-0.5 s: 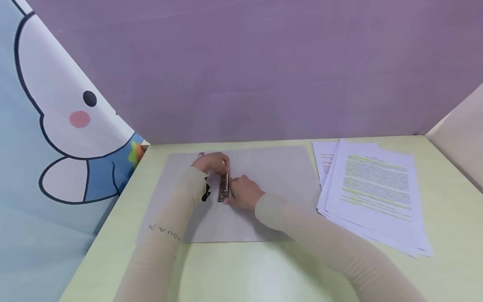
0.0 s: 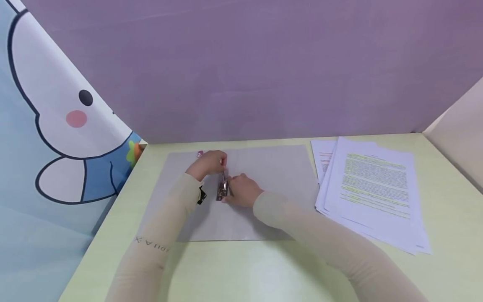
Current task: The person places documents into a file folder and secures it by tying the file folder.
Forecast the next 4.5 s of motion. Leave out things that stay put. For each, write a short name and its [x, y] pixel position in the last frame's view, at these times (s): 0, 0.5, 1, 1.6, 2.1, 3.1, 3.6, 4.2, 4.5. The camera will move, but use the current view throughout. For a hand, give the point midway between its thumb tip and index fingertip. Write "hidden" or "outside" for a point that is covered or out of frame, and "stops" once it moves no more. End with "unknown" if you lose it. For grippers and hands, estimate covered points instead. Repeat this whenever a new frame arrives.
yellow-highlighted printed sheet: [374, 185] [374, 185] [374, 185] [374, 185] [374, 185] [374, 185] [377, 184] [376, 178] [376, 175]
left hand: [223, 169] [220, 175] [221, 196] [225, 193] [224, 186] [225, 175] [240, 174] [252, 178] [258, 178]
right hand: [224, 191] [225, 190] [226, 190] [229, 189] [256, 169] [410, 174] [412, 188] unknown

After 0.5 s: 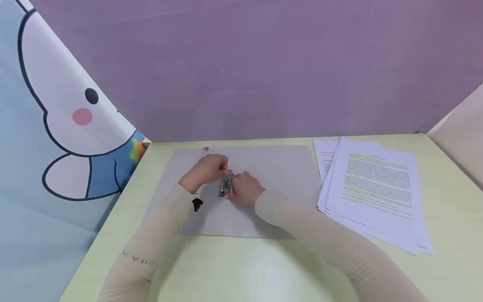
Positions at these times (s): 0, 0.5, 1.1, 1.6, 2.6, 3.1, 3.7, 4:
yellow-highlighted printed sheet: [377, 185] [377, 185] [377, 185] [377, 185] [377, 185] [379, 184] [379, 178] [378, 175]
left hand: [223, 173] [224, 195] [228, 191] [227, 185] [228, 174] [243, 173] [255, 176] [261, 177]
right hand: [227, 189] [229, 188] [231, 188] [259, 168] [412, 174] [414, 188] unknown

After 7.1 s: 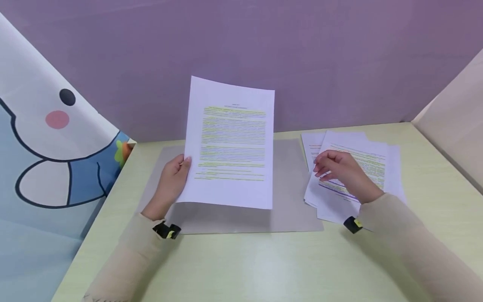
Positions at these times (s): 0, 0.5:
yellow-highlighted printed sheet: [230, 143] [201, 152]
left hand: [190, 158] [164, 164]
right hand: [313, 163] [288, 192]

